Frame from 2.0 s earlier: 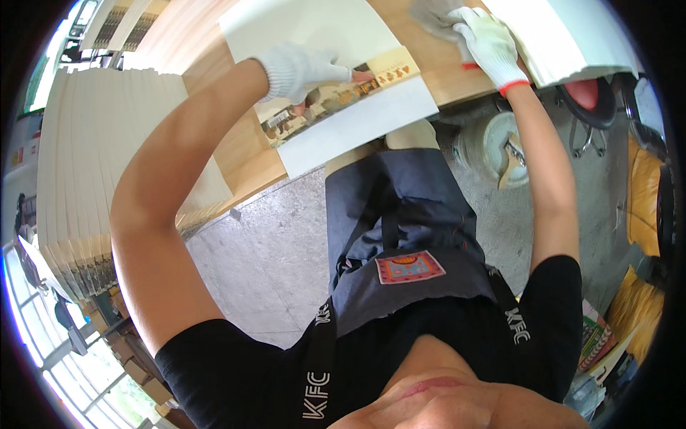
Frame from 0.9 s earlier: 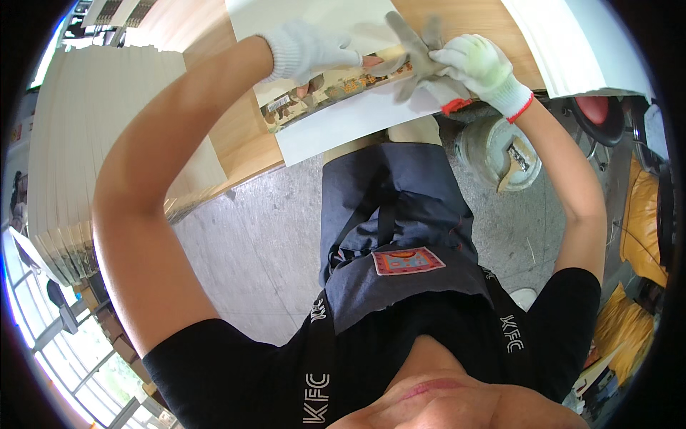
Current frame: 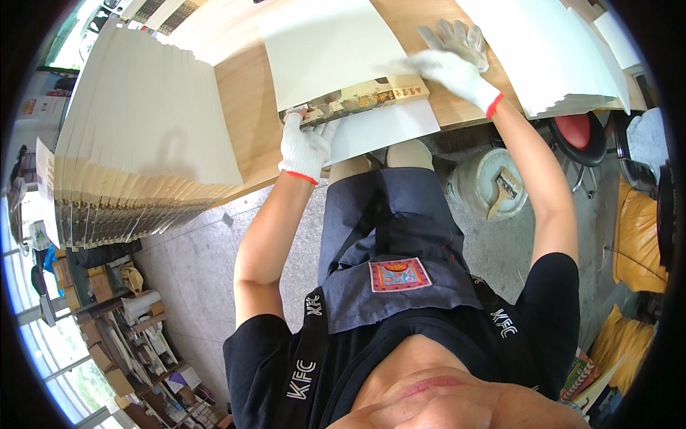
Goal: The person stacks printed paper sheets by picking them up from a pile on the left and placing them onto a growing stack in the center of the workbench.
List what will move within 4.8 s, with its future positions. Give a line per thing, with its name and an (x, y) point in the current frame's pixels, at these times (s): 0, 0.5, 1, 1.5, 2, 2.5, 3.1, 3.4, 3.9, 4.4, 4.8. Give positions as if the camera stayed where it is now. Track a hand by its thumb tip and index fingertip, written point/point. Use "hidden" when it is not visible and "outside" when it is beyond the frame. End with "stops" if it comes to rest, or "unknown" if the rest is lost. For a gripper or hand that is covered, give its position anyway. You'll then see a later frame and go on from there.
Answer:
batch of printed paper sheets: (338, 59) (321, 42) (73, 139) (67, 118) (66, 100) hidden hidden hidden hidden hidden hidden
batch of printed paper sheets: (552, 51) (552, 51) (552, 51) (552, 51) (552, 51) (552, 51) (554, 26) (550, 8) (351, 59) (337, 73) (337, 73)
left hand: (301, 109)/(307, 105) (257, 93)/(259, 87) (23, 262)/(20, 238) (49, 210)/(60, 205) (45, 229)/(35, 223) (488, 43)/(498, 58) (530, 18)/(524, 26) outside (273, 83)/(283, 75) (289, 136)/(263, 118) (309, 160)/(285, 141)
right hand: (433, 48)/(414, 43) (398, 21)/(381, 19) (102, 14)/(92, 30) (84, 60)/(80, 62) (88, 65)/(112, 58) (357, 155)/(374, 171) (431, 164)/(422, 168) (490, 116)/(474, 119) (413, 44)/(409, 43) (407, 73)/(424, 52) (410, 123)/(427, 82)

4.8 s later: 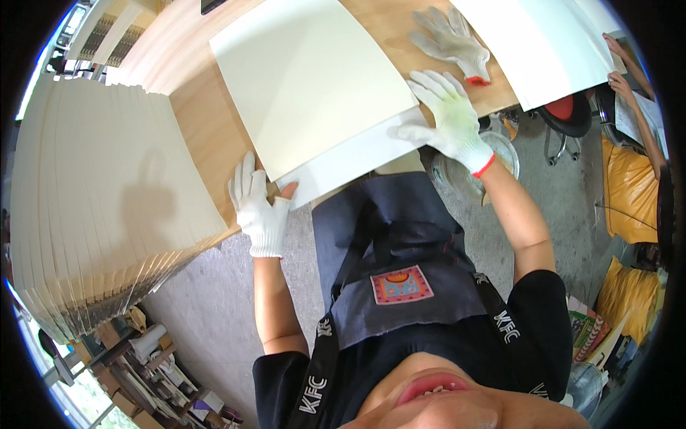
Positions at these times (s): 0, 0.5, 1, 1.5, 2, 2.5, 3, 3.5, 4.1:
left hand: (294, 186)/(264, 169) (300, 185)/(266, 163) (295, 185)/(263, 161) (286, 162)/(244, 134) (295, 185)/(268, 170) (291, 187)/(267, 172) (322, 191)/(306, 150) (312, 180)/(295, 147) (292, 185)/(273, 178)
right hand: (401, 131)/(415, 81) (405, 129)/(416, 80) (399, 130)/(413, 77) (401, 128)/(415, 76) (404, 127)/(415, 76) (400, 127)/(414, 76) (399, 125)/(412, 76) (377, 95)/(377, 93) (401, 126)/(415, 75)

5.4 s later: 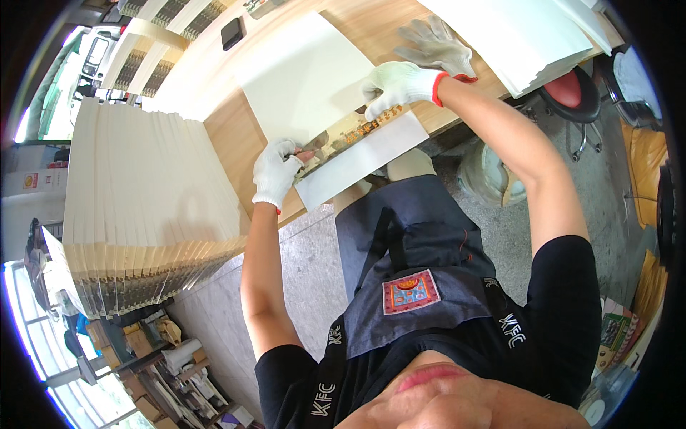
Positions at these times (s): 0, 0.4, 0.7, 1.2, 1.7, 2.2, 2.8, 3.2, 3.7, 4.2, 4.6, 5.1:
loose grey work glove with red cuff: (438, 48) (438, 48) (438, 48) (428, 46) (323, 180) (296, 195) (424, 75) (440, 62) stops
batch of printed paper sheets: (313, 88) (312, 87) (317, 82) (316, 80) (338, 88) (342, 87) (312, 96) (307, 90) (315, 88) (286, 77) (99, 153) (73, 182)
left hand: (308, 153)/(299, 154) (309, 157)/(298, 163) (305, 153)/(321, 114) (316, 147)/(357, 124) (350, 117)/(351, 106) (371, 105)/(362, 103) (316, 141)/(342, 122) (314, 180)/(322, 170) (294, 152)/(298, 145) (255, 155)/(258, 146) (76, 318)/(68, 287) (78, 287)/(79, 279)
right hand: (370, 117)/(381, 104) (368, 117)/(378, 108) (365, 117)/(374, 106) (442, 50)/(433, 42) (342, 170)/(315, 166) (308, 187)/(305, 180) (437, 73)/(419, 57) (406, 103)/(379, 99) (382, 67)/(366, 58) (359, 38)/(344, 38) (133, 27)/(103, 13) (72, 128)/(81, 126)

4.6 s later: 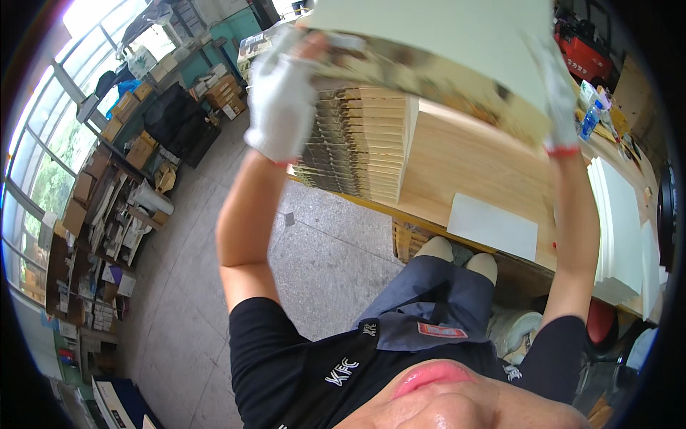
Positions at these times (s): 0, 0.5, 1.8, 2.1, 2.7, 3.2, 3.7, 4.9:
batch of printed paper sheets: (434, 48) (336, 14) hidden hidden hidden hidden hidden hidden
batch of printed paper sheets: (622, 220) (622, 220) (622, 220) (618, 233) (619, 222) (550, 189) (492, 186) (488, 190)
left hand: (316, 40)/(330, 29) (249, 46)/(248, 46) (601, 232)/(603, 245) (604, 231)/(603, 247) (617, 224)/(610, 228) (500, 142)/(506, 155) (446, 180)/(436, 165) (447, 219)/(441, 184)
right hand: (529, 60)/(526, 29) (398, 3)/(395, 9) (509, 259)/(500, 261) (517, 268)/(507, 268) (531, 275)/(521, 276) (588, 225)/(567, 222) (527, 211)/(533, 212) (514, 244)/(537, 226)

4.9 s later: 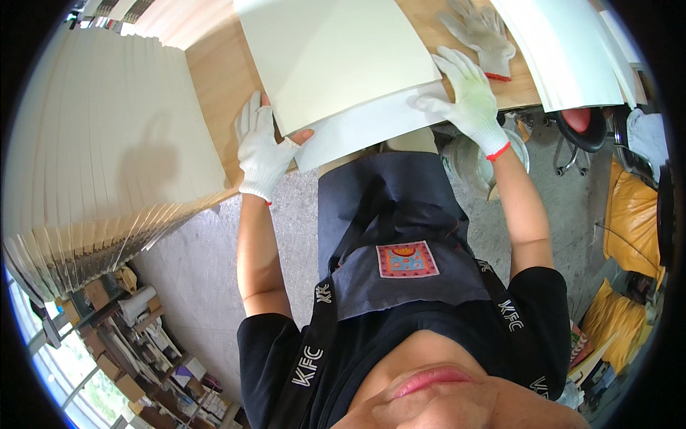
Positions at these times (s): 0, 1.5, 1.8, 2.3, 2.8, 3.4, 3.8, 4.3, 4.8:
batch of printed paper sheets: (334, 56) (334, 51) (334, 48) (334, 54) (332, 52) (328, 35) (322, 35) (323, 39) (331, 34)
left hand: (309, 133)/(269, 101) (331, 161)/(313, 114) (330, 161)/(312, 108) (308, 147)/(283, 131) (333, 159)/(316, 112) (306, 116)/(307, 106) (303, 103)/(291, 102) (309, 97)/(315, 71) (308, 91)/(369, 77)

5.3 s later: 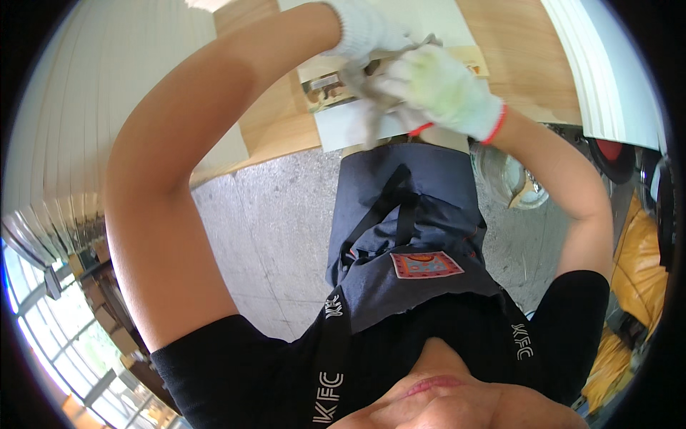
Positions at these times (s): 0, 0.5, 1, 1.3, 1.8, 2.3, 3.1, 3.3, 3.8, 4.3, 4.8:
loose grey work glove with red cuff: (375, 94) (339, 100) (471, 79) (531, 47) (557, 60) stops
batch of printed paper sheets: (402, 21) (407, 17) (372, 20) (377, 0) (383, 12) outside hidden hidden hidden hidden hidden
left hand: (403, 61)/(418, 59) (401, 65)/(423, 47) (341, 60)/(402, 52) (368, 59)/(411, 51) (311, 99)/(323, 91) (305, 52)/(313, 48) unknown
right hand: (404, 94)/(384, 82) (349, 100)/(347, 93) (477, 80)/(467, 68) (511, 54)/(503, 29) (487, 58)/(468, 33) outside unknown

